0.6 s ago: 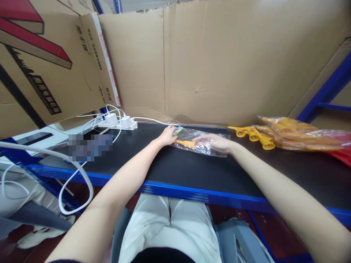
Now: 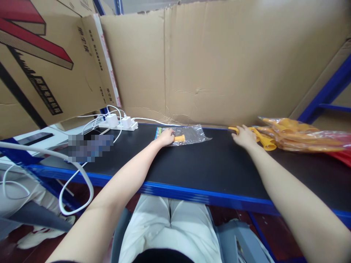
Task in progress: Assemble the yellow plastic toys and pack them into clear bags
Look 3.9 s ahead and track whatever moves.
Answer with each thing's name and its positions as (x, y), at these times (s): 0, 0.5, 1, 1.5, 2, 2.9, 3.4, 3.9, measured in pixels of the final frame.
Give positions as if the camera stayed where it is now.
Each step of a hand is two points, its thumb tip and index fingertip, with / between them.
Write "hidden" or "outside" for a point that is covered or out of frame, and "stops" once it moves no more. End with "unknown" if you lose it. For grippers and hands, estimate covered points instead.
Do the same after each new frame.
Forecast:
clear plastic bag with colorful header: (185, 135) (185, 135) (185, 137) (185, 137) (191, 142) (197, 144) stops
yellow plastic toy horn: (177, 139) (177, 139) (176, 140) (176, 140) (182, 145) (185, 147) (183, 147) (182, 147)
yellow plastic toy horn: (236, 130) (220, 135) (216, 135) (204, 139) (194, 142) (191, 140) (191, 142) (190, 138)
left hand: (172, 135)/(175, 133) (172, 136)/(176, 134) (172, 135)/(176, 133) (174, 135)/(176, 131) (182, 140)/(185, 134) (183, 140)/(187, 135) (178, 131)/(182, 130) (179, 132)/(183, 131)
right hand: (233, 134)/(236, 127) (225, 137)/(229, 137) (218, 137)/(220, 137) (208, 141)/(207, 139) (197, 144)/(194, 140) (195, 143)/(193, 140) (200, 148)/(201, 145) (196, 144)/(200, 143)

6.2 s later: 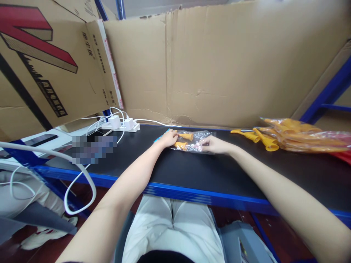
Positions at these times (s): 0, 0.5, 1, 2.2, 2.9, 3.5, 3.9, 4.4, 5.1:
yellow plastic toy horn: (248, 135) (248, 135) hidden (217, 138) (214, 139) (212, 137) (207, 140) (204, 140) (199, 135)
yellow plastic toy horn: (268, 142) (265, 139) hidden (241, 142) stops
left hand: (176, 136)/(179, 136) (171, 133)/(173, 133) (171, 133)/(174, 134) (171, 133)/(174, 133) (171, 133)/(174, 133) (173, 135)/(176, 133) (175, 140)/(179, 133) (179, 142)/(183, 138) (181, 140)/(178, 130)
right hand: (197, 148)/(195, 149) (254, 136)/(260, 132) unknown

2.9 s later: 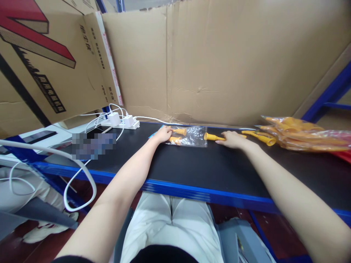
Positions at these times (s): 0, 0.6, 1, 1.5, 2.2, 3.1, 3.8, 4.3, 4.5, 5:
clear plastic bag with colorful header: (184, 136) (185, 137) (189, 138) (192, 143) stops
yellow plastic toy horn: (174, 140) (176, 141) (179, 143) (181, 148) (185, 145) (184, 146) (183, 146) (183, 145) stops
yellow plastic toy horn: (179, 131) (180, 132) (182, 133) (186, 138) (186, 137) (186, 138) (187, 139) (187, 138) (187, 138) hidden
yellow plastic toy horn: (214, 137) (212, 135) (207, 137) (204, 137) (199, 133) (194, 134) (192, 135) (191, 134) (190, 135) (190, 137)
left hand: (171, 131)/(174, 131) (173, 133)/(176, 131) (175, 137)/(179, 131) (179, 140)/(183, 136) (181, 137)/(178, 128) (181, 137)/(179, 127) (180, 132)/(177, 125) (179, 131)/(179, 125) (180, 134)/(183, 131) (185, 138)/(185, 139)
right hand: (217, 141)/(220, 136) (216, 140)/(218, 140) (212, 141)/(214, 142) (209, 140)/(212, 142) (210, 137)/(208, 135) (206, 138)/(209, 135) (201, 139)/(206, 137) (199, 138)/(201, 135) (202, 137)/(201, 134) (196, 142)/(195, 143)

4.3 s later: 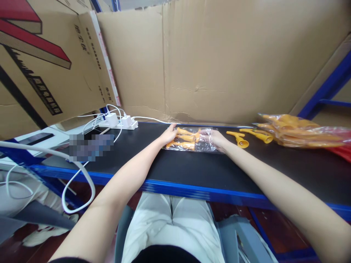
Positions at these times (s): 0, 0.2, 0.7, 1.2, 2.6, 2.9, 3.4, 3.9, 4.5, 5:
clear plastic bag with colorful header: (192, 139) (192, 139) (191, 139) (189, 138) (188, 138) (187, 138) (186, 138) (177, 132) (177, 134) (185, 138)
yellow plastic toy horn: (182, 145) (183, 145) (185, 145) (185, 144) (185, 144) (186, 144) (185, 143) (175, 138) (175, 139) (180, 143)
yellow plastic toy horn: (189, 134) (189, 134) (188, 137) (189, 135) (189, 135) (189, 135) (188, 134) (179, 130) (179, 131) hidden
yellow plastic toy horn: (239, 139) (239, 139) (239, 139) (239, 139) (239, 139) (239, 139) (239, 139) (237, 138) (212, 135) (198, 137)
left hand: (177, 130)/(177, 124) (179, 133)/(181, 131) (184, 137)/(183, 139) (185, 136)/(184, 139) (187, 137)/(185, 139) (187, 136)/(185, 139) (185, 136)/(184, 138) (172, 132)/(171, 133) (173, 133)/(172, 134) (180, 137)/(179, 137)
right hand: (197, 137)/(200, 134) (200, 136)/(199, 133) (194, 141)/(193, 142) (193, 140)/(193, 139) (193, 143)/(191, 142) (192, 143)/(191, 142) (194, 140)/(192, 139) (229, 138)/(233, 140) (214, 137)/(216, 137) (201, 140)/(202, 140)

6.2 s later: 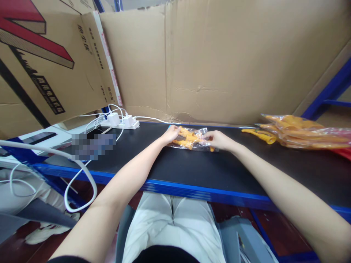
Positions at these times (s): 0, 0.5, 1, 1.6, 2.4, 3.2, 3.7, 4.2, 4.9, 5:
yellow plastic toy horn: (199, 141) (198, 142) (195, 141) (190, 139) (182, 135) (182, 134) (182, 135) (182, 135) hidden hidden
yellow plastic toy horn: (263, 136) (263, 136) (263, 136) (263, 136) (263, 136) (230, 137) (215, 137) (221, 140) (210, 136) (207, 135)
right hand: (201, 143)/(201, 143) (205, 141)/(205, 140) (208, 139)/(215, 145) (204, 141)/(202, 140) (218, 129)/(215, 129) unknown

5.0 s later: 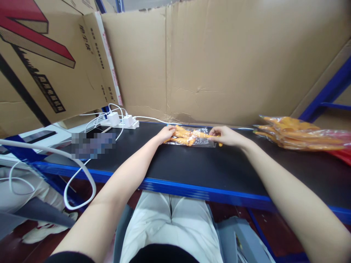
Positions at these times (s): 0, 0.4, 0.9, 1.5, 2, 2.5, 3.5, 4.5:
yellow plastic toy horn: (206, 136) (197, 139) (195, 139) (195, 140) (191, 139) (191, 141) (186, 139) (180, 136)
left hand: (175, 130)/(178, 129) (180, 129)/(182, 129) (185, 131)/(183, 131) (187, 133)/(188, 133) (187, 132)/(188, 134) (186, 134)/(188, 135) (183, 134)/(185, 135) unknown
right hand: (206, 140)/(210, 138) (203, 142)/(204, 141) (200, 142)/(198, 140) (201, 143)/(200, 140) (193, 142)/(193, 142) (197, 141)/(196, 138) (198, 134)/(195, 135) (197, 138)/(198, 141)

